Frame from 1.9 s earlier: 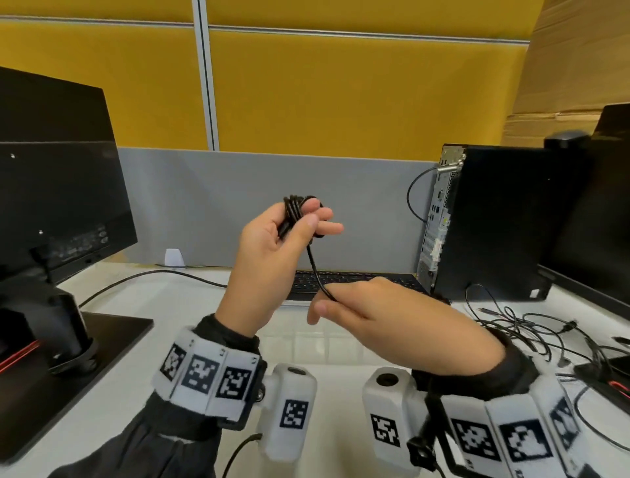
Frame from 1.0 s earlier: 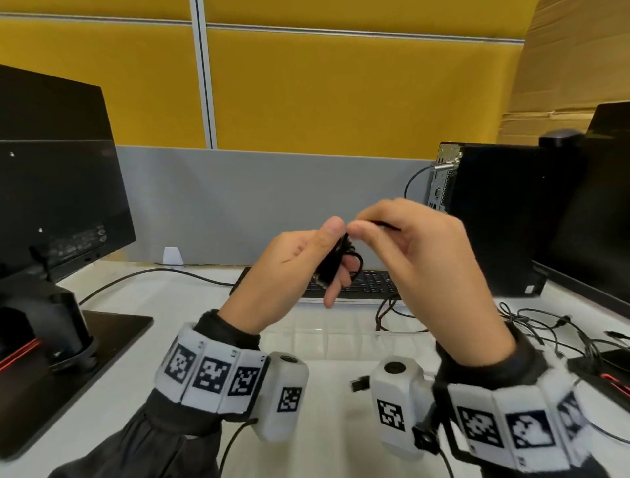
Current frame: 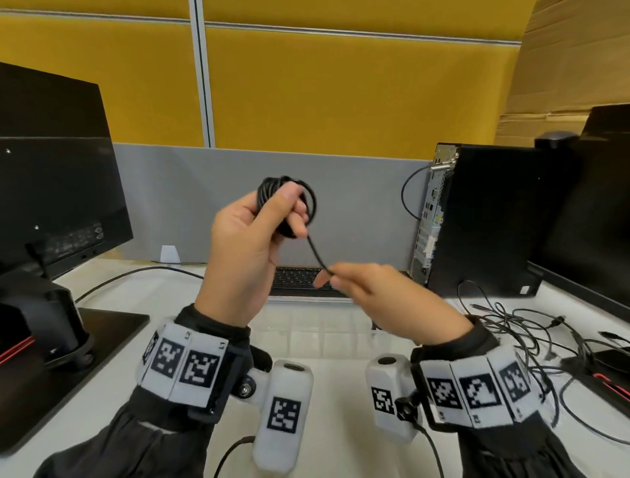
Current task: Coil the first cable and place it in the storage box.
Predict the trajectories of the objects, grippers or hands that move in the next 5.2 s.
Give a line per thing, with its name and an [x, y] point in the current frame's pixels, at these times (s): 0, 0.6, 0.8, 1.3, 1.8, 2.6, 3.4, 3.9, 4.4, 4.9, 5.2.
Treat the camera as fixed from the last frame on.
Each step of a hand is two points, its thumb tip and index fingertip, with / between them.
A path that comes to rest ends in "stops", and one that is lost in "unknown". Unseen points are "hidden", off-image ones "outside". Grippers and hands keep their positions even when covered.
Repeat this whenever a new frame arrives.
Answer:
black USB cable: [286, 204] [343, 262] [337, 262] [350, 263] [348, 254] [341, 239] [329, 242] [322, 234] [319, 236] [357, 241] [339, 236]
left hand: [297, 190]/[304, 212] [356, 256]/[350, 277] [352, 265]/[356, 280] [362, 260]/[368, 268] [351, 235]/[354, 249] [331, 216]/[353, 219] [321, 230]/[336, 227] [315, 216]/[321, 223] [316, 224]/[313, 225] [346, 219]/[361, 232] [328, 217]/[340, 225]
right hand: [328, 274]/[311, 284] [344, 219]/[341, 233] [347, 236]/[333, 250] [339, 236]/[340, 247] [347, 221]/[354, 252] [366, 220]/[345, 219] [320, 253]/[317, 232] [346, 213]/[347, 209] [316, 248]/[327, 256] [378, 205]/[360, 205] [366, 217]/[343, 214]

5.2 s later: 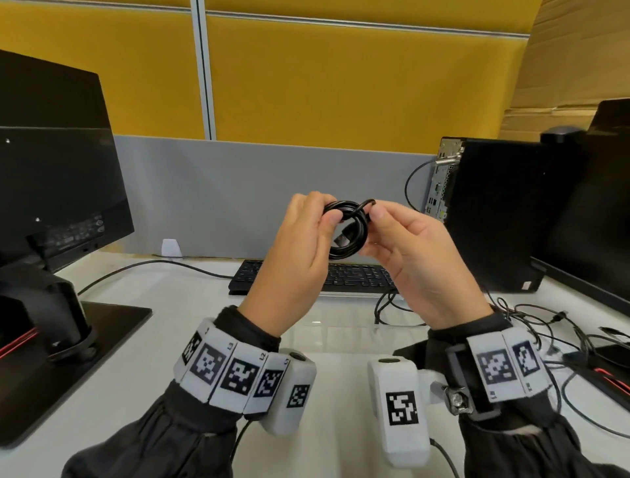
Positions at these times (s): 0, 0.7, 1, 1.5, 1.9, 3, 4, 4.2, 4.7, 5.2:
black USB cable: [346, 230] [346, 235] [345, 238] [344, 237] [340, 235] [320, 235] [311, 244] [317, 243] [280, 233] [285, 253]
left hand: [336, 211]/[347, 219] [337, 215]/[350, 226] [342, 225]/[345, 231] [340, 225]/[342, 219] [337, 222]/[342, 215] [313, 204]/[324, 223] [316, 208]/[315, 230] [323, 202]/[336, 229] [305, 209]/[301, 201] [316, 265]/[301, 236]
right hand: [374, 211]/[350, 208] [356, 220]/[348, 209] [343, 229]/[342, 213] [340, 254]/[331, 213] [334, 263]/[333, 207] [321, 232]/[328, 231] [319, 243]/[315, 254] [311, 239]/[324, 243] [322, 239]/[304, 237] [282, 249]/[279, 244]

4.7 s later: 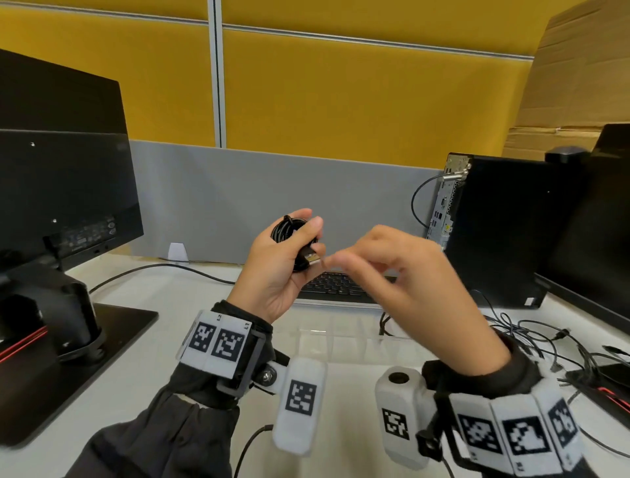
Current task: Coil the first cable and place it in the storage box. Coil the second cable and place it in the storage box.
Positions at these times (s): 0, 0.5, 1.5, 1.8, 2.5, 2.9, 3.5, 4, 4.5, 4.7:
black USB cable: [295, 242] [298, 262] [283, 339] stops
thick black cable: hidden hidden hidden hidden [478, 330] [466, 254] [506, 288] [470, 249] [480, 242] [409, 230]
tangle of black cables: [522, 337] [522, 337] [522, 337] [522, 337] [507, 352] [576, 404] [548, 390] [517, 381] [495, 392] [497, 392]
left hand: [319, 220]/[316, 212] [326, 274]/[313, 246] [272, 316]/[270, 310] [271, 314]/[270, 312] [333, 289]/[330, 273] [425, 339]/[423, 313] [441, 243]/[458, 248] [445, 216]/[460, 214] [447, 201]/[472, 198] [363, 175]/[384, 172]
right hand: [340, 251]/[321, 248] [295, 258]/[291, 253] [283, 328]/[287, 316] [284, 297]/[286, 299] [453, 249]/[451, 253] [578, 199]/[561, 205] outside [517, 280]/[540, 307] [426, 332]/[423, 313] [441, 328]/[460, 346]

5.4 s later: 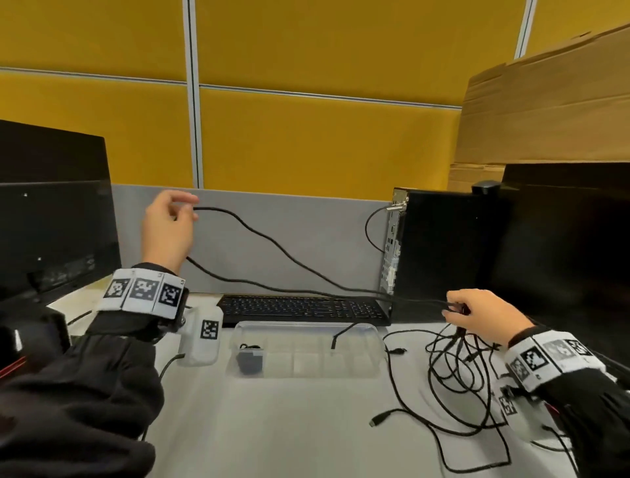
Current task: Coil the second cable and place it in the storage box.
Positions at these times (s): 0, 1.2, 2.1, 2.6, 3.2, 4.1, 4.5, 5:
thick black cable: [285, 256] [277, 227] [179, 225] [168, 243] [183, 253] [279, 264] [311, 250] [284, 249]
tangle of black cables: [458, 370] [441, 356] [429, 354] [429, 353] [415, 359] [373, 330] stops
left hand: [192, 203]/[199, 196] [214, 175]/[232, 192] [75, 179]/[108, 184] [61, 200]/[89, 198] [92, 207]/[118, 212] [219, 227]/[238, 248] [320, 252]/[307, 194] [238, 214]/[268, 211]
right hand: [438, 313]/[453, 318] [470, 331]/[489, 330] [451, 326]/[462, 334] [476, 346]/[473, 316] [407, 336]/[403, 339] [412, 284]/[411, 300] [322, 255]/[312, 269] [303, 279]/[288, 290]

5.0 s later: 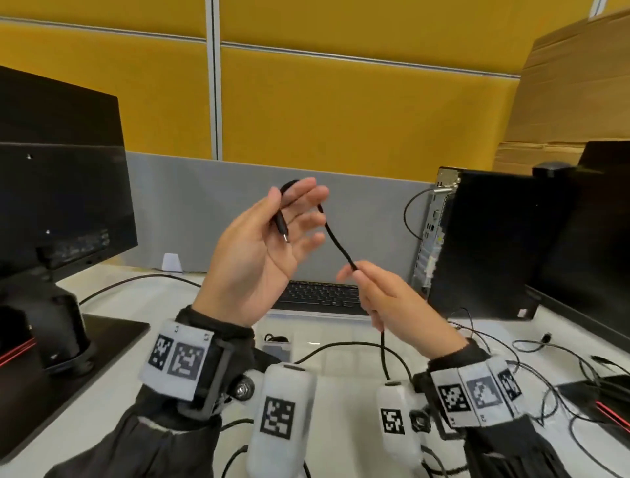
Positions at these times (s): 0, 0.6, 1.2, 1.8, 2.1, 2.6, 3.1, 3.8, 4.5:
thick black cable: [332, 235] [346, 259] [326, 270] [297, 290] [341, 246] [319, 275] [321, 245] [341, 275] [333, 276]
left hand: [281, 189]/[320, 186] [348, 241]/[372, 276] [329, 249]/[333, 257] [226, 210]/[213, 247] [272, 226]/[256, 265] [285, 223]/[287, 262] [317, 230]/[340, 222] [361, 280]/[331, 288] [267, 244]/[252, 252]
right hand: [349, 272]/[331, 283] [371, 242]/[353, 232] [317, 314]/[315, 336] [377, 348]/[382, 365] [453, 221]/[443, 224] [347, 295]/[328, 314] [312, 298]/[296, 293] [344, 290]/[355, 291] [404, 272]/[347, 318]

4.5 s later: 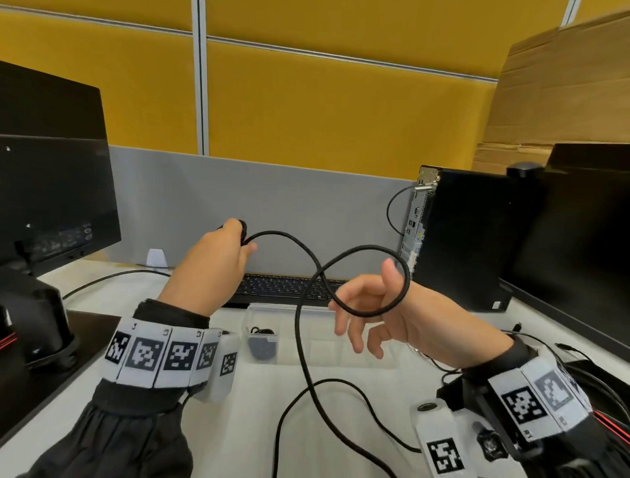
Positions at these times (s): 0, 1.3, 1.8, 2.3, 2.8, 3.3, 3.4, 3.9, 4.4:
thick black cable: [317, 266] [316, 260] [301, 265] [309, 250] [313, 249] [314, 256] [308, 264] [326, 241] [309, 244]
long black cable: [335, 380] [335, 380] [316, 401] [331, 159] [462, 251] hidden hidden hidden hidden
left hand: [254, 236]/[239, 245] [231, 240]/[216, 264] [224, 240]/[212, 263] [228, 244]/[214, 266] [216, 244]/[203, 268] [217, 238]/[206, 263] [215, 231]/[206, 255] [189, 225]/[181, 253] [276, 234]/[262, 256]
right hand: [381, 260]/[330, 304] [389, 294]/[392, 316] [321, 445]/[346, 469] [442, 198]/[433, 207] [487, 292]/[482, 290] [355, 372]/[343, 359] [357, 366]/[361, 378] [492, 276]/[483, 283] [314, 286]/[307, 257]

